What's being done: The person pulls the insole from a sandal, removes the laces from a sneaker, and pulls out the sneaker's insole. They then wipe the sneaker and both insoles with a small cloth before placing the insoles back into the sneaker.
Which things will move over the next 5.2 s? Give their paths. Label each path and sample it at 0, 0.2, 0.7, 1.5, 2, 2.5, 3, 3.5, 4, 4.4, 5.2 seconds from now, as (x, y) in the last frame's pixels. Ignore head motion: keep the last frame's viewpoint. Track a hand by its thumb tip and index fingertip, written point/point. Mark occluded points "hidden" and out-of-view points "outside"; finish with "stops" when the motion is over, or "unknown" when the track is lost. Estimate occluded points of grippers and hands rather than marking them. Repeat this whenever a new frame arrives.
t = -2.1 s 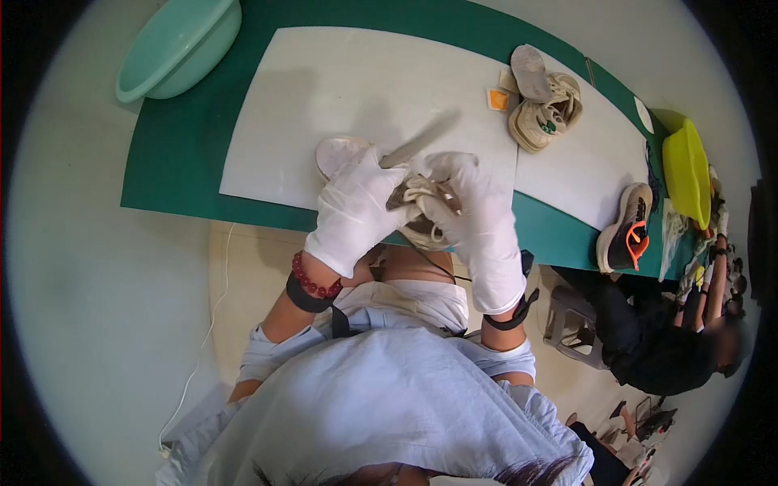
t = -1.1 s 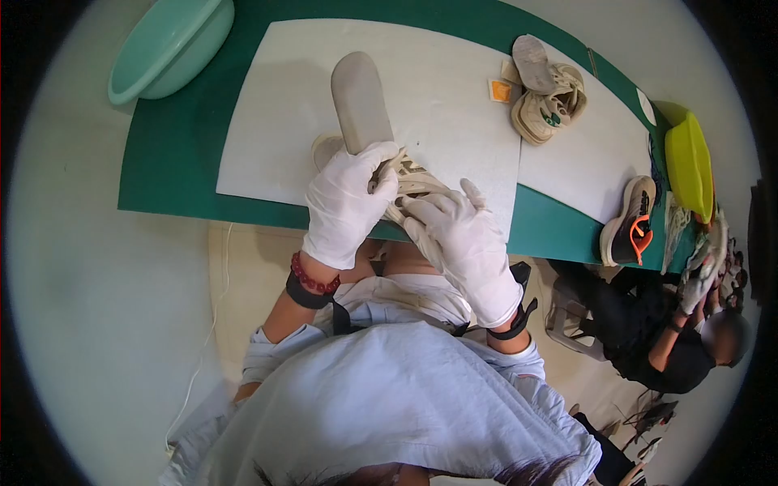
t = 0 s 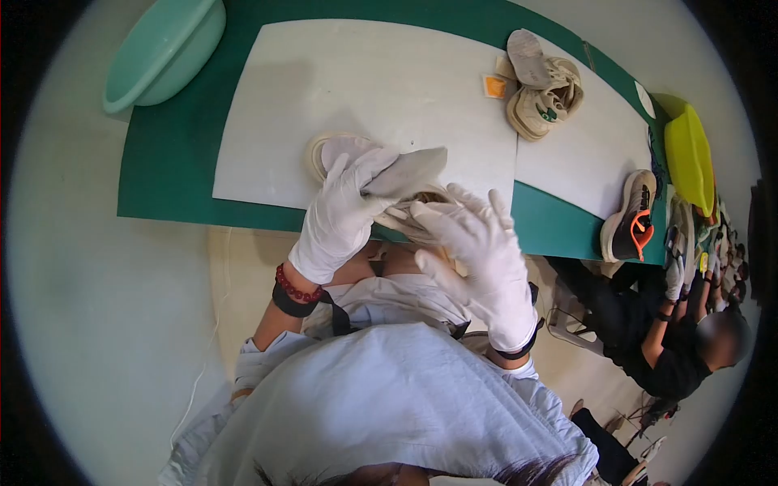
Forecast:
beige sneaker with green heel tab: (394, 209) (405, 225) (395, 213) (373, 205) (374, 207) (374, 207) (374, 207) (374, 207) (374, 207) (368, 205) (372, 214)
grey insole: (399, 175) (411, 193) (399, 177) (387, 182) (392, 184) (392, 184) (392, 184) (392, 184) (392, 184) (387, 182) (384, 180)
grey insole: (528, 60) (528, 60) (528, 60) (528, 60) (528, 60) (540, 51) (567, 82) (571, 78) (562, 78) stops
left hand: (378, 197)/(407, 173) (395, 209)/(408, 189) (343, 206)/(367, 192) (345, 178)/(328, 139) (359, 202)/(311, 138) (396, 219)/(365, 152) (394, 216)/(371, 157) (384, 214)/(365, 158) (335, 193)/(313, 155) (358, 240)/(328, 205) (388, 228)/(346, 196)
right hand: (426, 256)/(424, 204) (447, 228)/(463, 175) (458, 232)/(453, 193) (417, 261)/(428, 204) (563, 150)/(571, 101) (543, 70)/(553, 63) (556, 111)/(558, 95) (554, 102)/(562, 86) (491, 195)/(494, 163) (426, 182)/(420, 163) (438, 192)/(418, 173)

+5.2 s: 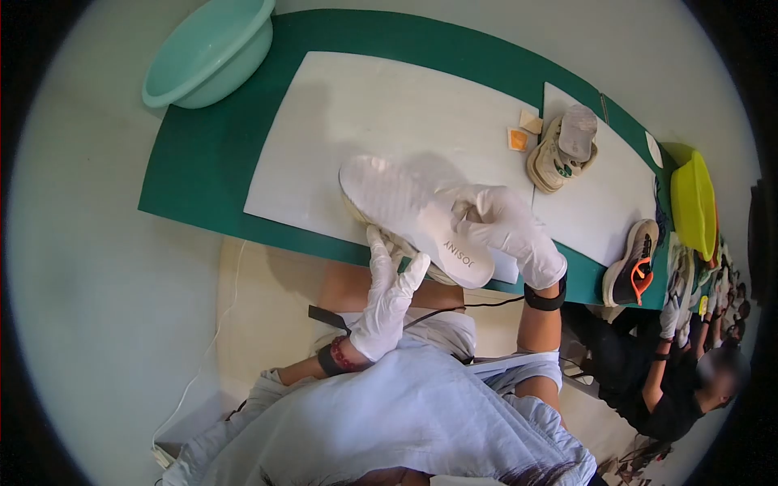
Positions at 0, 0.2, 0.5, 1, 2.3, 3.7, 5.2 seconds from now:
beige sneaker with green heel tab: (399, 247) (397, 241) (391, 230) (391, 236) (612, 218) (593, 191) (598, 190)
grey insole: (413, 216) (413, 220) (419, 224) (417, 225) (638, 236) (616, 190) (619, 188)
beige sneaker with green heel tab: (559, 156) (559, 156) (559, 156) (559, 156) (559, 156) (574, 160) (440, 179)
grey insole: (577, 132) (577, 132) (577, 132) (577, 132) (577, 132) (585, 136) (430, 160)
left hand: (416, 261)/(377, 227) (415, 263)/(375, 228) (411, 247)/(381, 221) (426, 255)/(381, 224) (556, 292)/(571, 283) (571, 179)/(584, 149) (394, 223)/(406, 202)
right hand: (462, 233)/(445, 214) (452, 236)/(433, 213) (456, 239)/(439, 216) (439, 239)/(443, 193) (627, 252)/(624, 237) (583, 203)/(598, 183) (597, 205)/(616, 191)

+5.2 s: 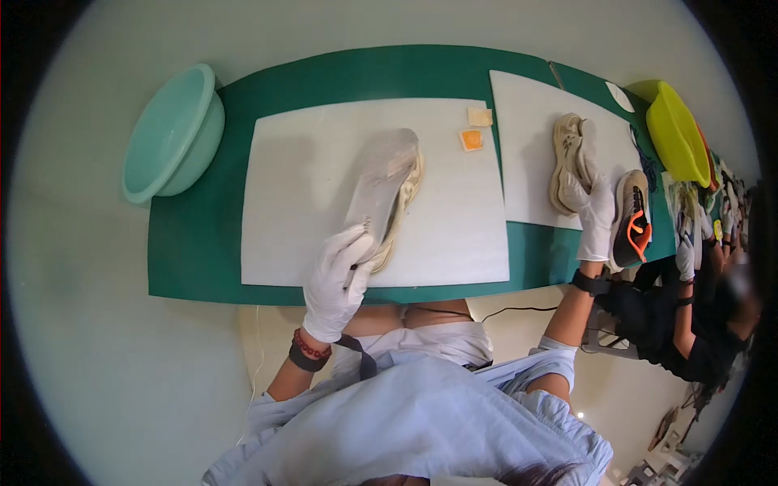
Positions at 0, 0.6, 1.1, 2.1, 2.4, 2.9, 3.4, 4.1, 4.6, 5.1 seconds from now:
beige sneaker with green heel tab: (399, 207) (374, 195) (380, 194) (380, 201) (384, 206) (384, 206) (384, 206) (394, 210) (395, 202) (392, 203)
grey insole: (379, 194) (342, 169) stops
cream shoelace: hidden hidden (375, 219) (377, 227) (375, 222) (396, 184) (372, 216) (430, 199) (428, 208) (430, 205)
left hand: (364, 261)/(367, 241) (328, 218)/(329, 206) (369, 223)/(355, 209) (362, 217)/(348, 198) (356, 225)/(340, 199) (361, 210)/(354, 201) (292, 192)/(312, 174) (391, 216)/(386, 185) (401, 222)/(395, 194) (382, 214)/(384, 191)
right hand: (570, 178)/(586, 157) (377, 251)/(374, 228) (391, 209)/(400, 194) (388, 234)/(392, 221) (384, 218)/(377, 205) (454, 149)/(445, 137) (474, 172)/(487, 132) (440, 184)/(432, 190) (429, 206)/(421, 199) (435, 208)/(425, 197)

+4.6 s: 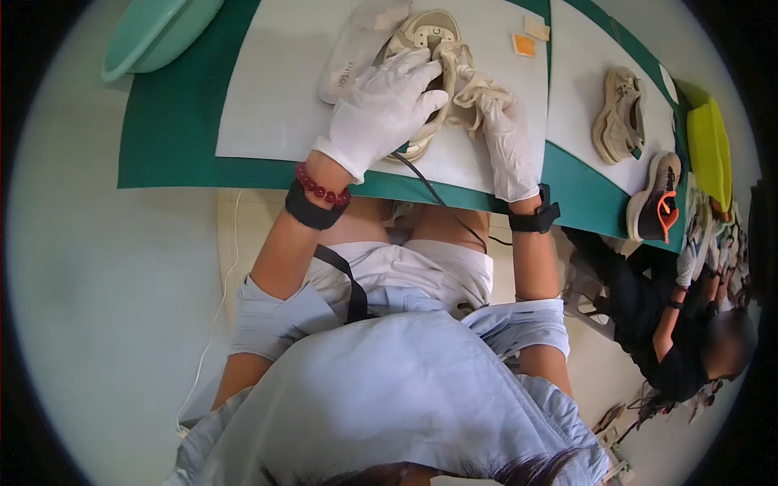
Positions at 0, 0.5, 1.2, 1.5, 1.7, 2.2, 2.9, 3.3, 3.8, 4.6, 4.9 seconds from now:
cream shoelace: (472, 92) (476, 88) (557, 34) (509, 55) (473, 53) (466, 57) (460, 60) (435, 46) (432, 60) (357, 81) (383, 64)
left hand: (436, 99)/(433, 67) (415, 81)/(423, 56) (469, 91)/(468, 64) (354, 57)/(349, 37) (299, 41)/(303, 31) (281, 57)/(280, 44) (252, 63)/(247, 44) (369, 54)/(378, 20) (365, 79)/(376, 66) (131, 125)/(137, 107) (174, 103)/(187, 88)
right hand: (473, 92)/(461, 83) (482, 94)/(468, 80) (639, 30)/(604, 2) (638, 92)/(621, 76) (606, 89)/(588, 75) (620, 97)/(603, 70) (610, 101)/(603, 93) (543, 93)/(558, 40) (468, 89)/(465, 85) (551, 128)/(555, 127) (579, 102)/(586, 80)

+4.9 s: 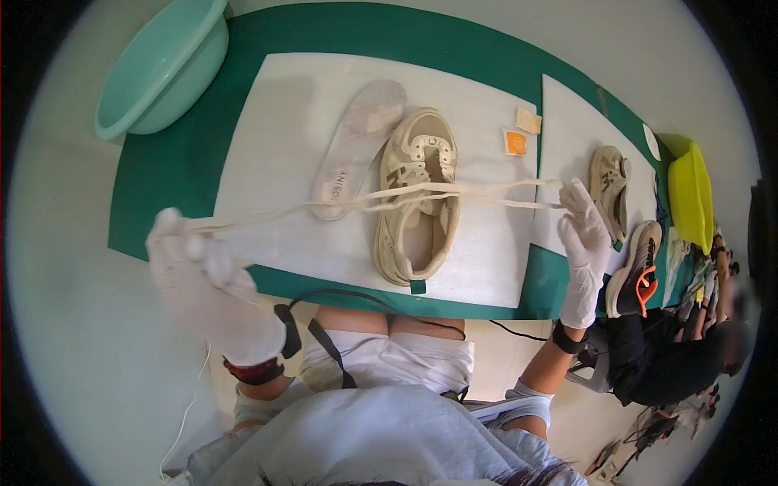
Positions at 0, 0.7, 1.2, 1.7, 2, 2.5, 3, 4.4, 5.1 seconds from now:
beige sneaker with green heel tab: (608, 190) (608, 190) (608, 190) (608, 190) (608, 190) (608, 190) (590, 186) (595, 245) (595, 245)
grey insole: (625, 192) (625, 192) (625, 192) (637, 195) (628, 146) (609, 179) stops
cream shoelace: (377, 198) (433, 280) (488, 250) (484, 226) (495, 235) (497, 237) (494, 237) (488, 248) (469, 334)
left hand: (167, 231)/(178, 211) (318, 292)/(335, 285) (384, 278)/(397, 281) (370, 280)/(375, 291) (387, 292)/(382, 306) (388, 329)/(387, 331) (390, 334)/(391, 332) (441, 313)/(456, 277) (524, 242)/(529, 225)
right hand: (566, 214)/(575, 187) (503, 288)/(495, 269) (558, 204)/(557, 190) (636, 216)/(641, 205) (610, 183)/(614, 157) (619, 225)/(629, 216) (583, 233)/(594, 226) (678, 272)/(663, 206) (707, 218)/(673, 186)

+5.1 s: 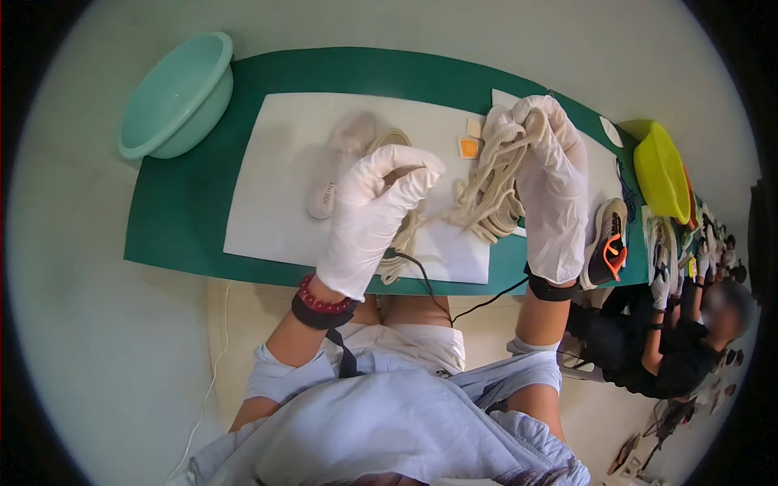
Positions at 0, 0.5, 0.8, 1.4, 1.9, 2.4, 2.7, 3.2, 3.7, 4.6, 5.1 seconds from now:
cream shoelace: (407, 241) (427, 237) stops
cream shoelace: (496, 164) (479, 164) (459, 150) (523, 192) (499, 186) (486, 148) (409, 173) (382, 203) (417, 169) (536, 174) (517, 156)
left hand: (431, 177)/(434, 169) (458, 196)/(462, 176) (394, 170)/(402, 157) (388, 191)/(395, 167) (472, 219)/(475, 200) (308, 148)/(308, 137) (173, 189)/(170, 158) (364, 196)/(364, 174) (369, 193)/(368, 179) (336, 200)/(339, 193) (392, 221)/(411, 208)
right hand: (544, 121)/(518, 117) (496, 125)/(491, 114) (542, 145)/(541, 130) (588, 114)/(562, 93) (559, 98)/(539, 88) (676, 172)/(666, 163) (618, 165)/(612, 178) (536, 210)/(536, 160) (463, 171)/(454, 167) (682, 206)/(669, 183) (587, 129)/(569, 109)

